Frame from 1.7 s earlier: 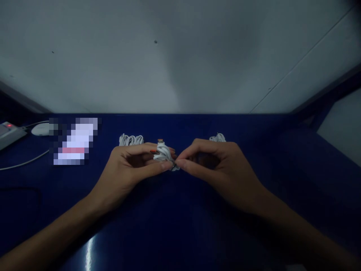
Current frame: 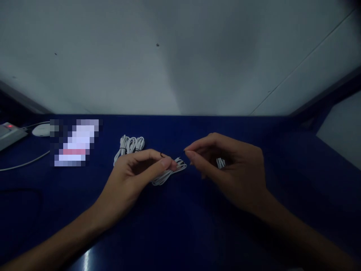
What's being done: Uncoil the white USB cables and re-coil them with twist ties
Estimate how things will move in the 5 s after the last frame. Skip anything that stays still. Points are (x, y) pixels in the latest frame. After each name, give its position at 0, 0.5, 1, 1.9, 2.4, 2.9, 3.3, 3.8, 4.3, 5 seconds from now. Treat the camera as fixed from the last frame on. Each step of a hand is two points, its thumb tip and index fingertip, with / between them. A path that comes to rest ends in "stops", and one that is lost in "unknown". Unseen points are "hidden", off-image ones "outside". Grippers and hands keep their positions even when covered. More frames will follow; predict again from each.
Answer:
black twist tie: (164, 156) (172, 160) (173, 161) (174, 164) (173, 163) (172, 162) (173, 163) stops
left hand: (173, 159)/(176, 167) (174, 162)/(176, 170) (173, 162)/(174, 173) (175, 162)/(172, 178) (173, 158)/(172, 176) (171, 157)/(168, 174) (167, 155)/(165, 170) (166, 154)/(165, 169) (167, 155)/(164, 170) (172, 159)/(175, 178)
right hand: (187, 155)/(187, 157) (182, 161)/(174, 166) (181, 159)/(176, 166) (180, 164)/(178, 170) (181, 162)/(177, 167) (182, 160)/(175, 164) (182, 158)/(181, 160) (189, 156)/(183, 160) (188, 150)/(185, 144) (186, 158)/(182, 161)

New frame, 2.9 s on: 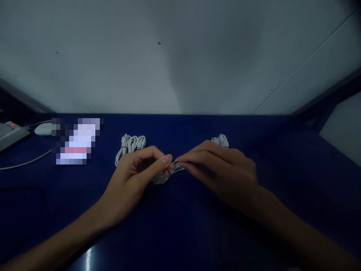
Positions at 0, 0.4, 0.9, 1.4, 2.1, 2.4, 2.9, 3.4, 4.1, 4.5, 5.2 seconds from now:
left hand: (174, 157)/(171, 174) (170, 155)/(168, 170) (169, 154)/(167, 169) (170, 155)/(167, 170) (175, 160)/(178, 178) (176, 161)/(179, 171) (175, 158)/(173, 167) (172, 155)/(172, 165) (167, 150)/(169, 162) (170, 153)/(172, 166) (164, 149)/(167, 162)
right hand: (185, 160)/(178, 165) (185, 158)/(184, 160) (191, 156)/(186, 160) (190, 150)/(188, 144) (189, 158)/(185, 161) (188, 160)/(184, 161) (192, 151)/(188, 158) (197, 149)/(190, 157) (192, 151)/(192, 150) (191, 151)/(197, 161) (202, 145)/(192, 143)

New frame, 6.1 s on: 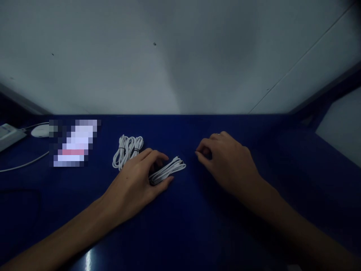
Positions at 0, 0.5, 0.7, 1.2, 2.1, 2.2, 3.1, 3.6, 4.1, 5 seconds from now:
white USB cable: (168, 171) (165, 169) (163, 166) (176, 159) (171, 171) (170, 171) (168, 164) (171, 165) stops
left hand: (172, 176)/(170, 162) (168, 171)/(172, 166) (167, 166)/(170, 162) (181, 176)/(184, 164) (174, 159)/(172, 147) (174, 160)/(172, 150) (161, 147)/(159, 145) (161, 145)/(157, 142) stops
right hand: (199, 152)/(201, 156) (189, 151)/(191, 156) (185, 152)/(190, 166) (179, 148)/(173, 170) (172, 166)/(175, 150) (172, 167)/(177, 154) (177, 163)/(176, 164) (178, 161)/(178, 148) (183, 158)/(177, 152) (181, 159)/(177, 151)

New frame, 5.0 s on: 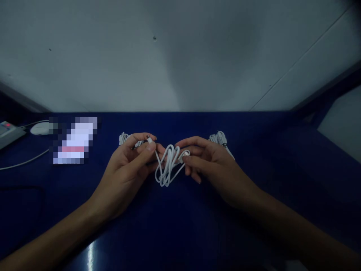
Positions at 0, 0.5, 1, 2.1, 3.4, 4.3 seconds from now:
white USB cable: (169, 164) (172, 171) (167, 167) (163, 160) (164, 159) (171, 158)
left hand: (157, 145)/(156, 140) (160, 147)/(163, 143) (156, 146)/(158, 141) (152, 144)/(154, 143) (149, 138)/(149, 139) (149, 138)/(150, 137)
right hand: (180, 157)/(176, 149) (178, 164)/(176, 156) (177, 162)/(169, 162) (171, 174)/(176, 178) (174, 163)/(182, 195) (175, 159)/(185, 171)

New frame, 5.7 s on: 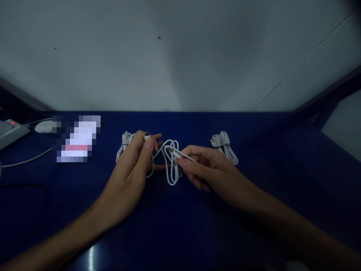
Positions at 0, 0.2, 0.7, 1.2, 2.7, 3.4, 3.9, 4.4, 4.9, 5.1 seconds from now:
white USB cable: (171, 160) (171, 162) (175, 163) (174, 158) (165, 180) (172, 164) (176, 169) (181, 171) (170, 160) (172, 161)
left hand: (156, 137)/(160, 152) (157, 141)/(161, 149) (164, 152)/(174, 163) (166, 153)/(178, 166) (157, 179)/(168, 208) (130, 181)/(144, 218) (148, 149)/(164, 156) (160, 146)/(163, 170) (147, 140)/(154, 152) (155, 139)/(162, 153)
right hand: (175, 162)/(184, 172) (173, 166)/(179, 179) (176, 163)/(180, 190) (166, 169)/(161, 181) (130, 175)/(144, 165) (182, 129)/(185, 147) (186, 134)/(186, 155) (187, 136)/(197, 156) (183, 156)/(181, 139) (186, 159)/(180, 147)

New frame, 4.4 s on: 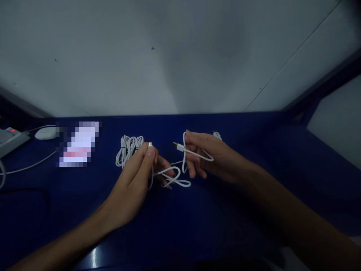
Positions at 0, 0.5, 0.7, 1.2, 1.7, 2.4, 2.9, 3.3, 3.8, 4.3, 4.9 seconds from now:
white USB cable: (178, 166) (168, 158) (170, 159) (175, 163) (177, 160) (176, 157) (178, 157) (180, 157) (178, 160) (171, 161) (173, 162)
left hand: (160, 146)/(162, 166) (148, 141)/(154, 151) (154, 140)/(161, 152) (165, 150)/(163, 166) (155, 141)/(162, 153) (172, 153)/(176, 159) (167, 153)/(170, 168) (175, 159)/(175, 179) (163, 145)/(182, 147) (162, 145)/(174, 138) (171, 150)/(177, 143)
right hand: (182, 136)/(191, 153) (180, 154)/(177, 140) (183, 157)/(177, 147) (186, 143)/(191, 159) (187, 139)/(180, 145) (188, 137)/(182, 139) (187, 137)/(178, 136) (194, 132)/(186, 134) (194, 133)/(185, 137) (188, 141)/(184, 152) (175, 149)/(170, 153)

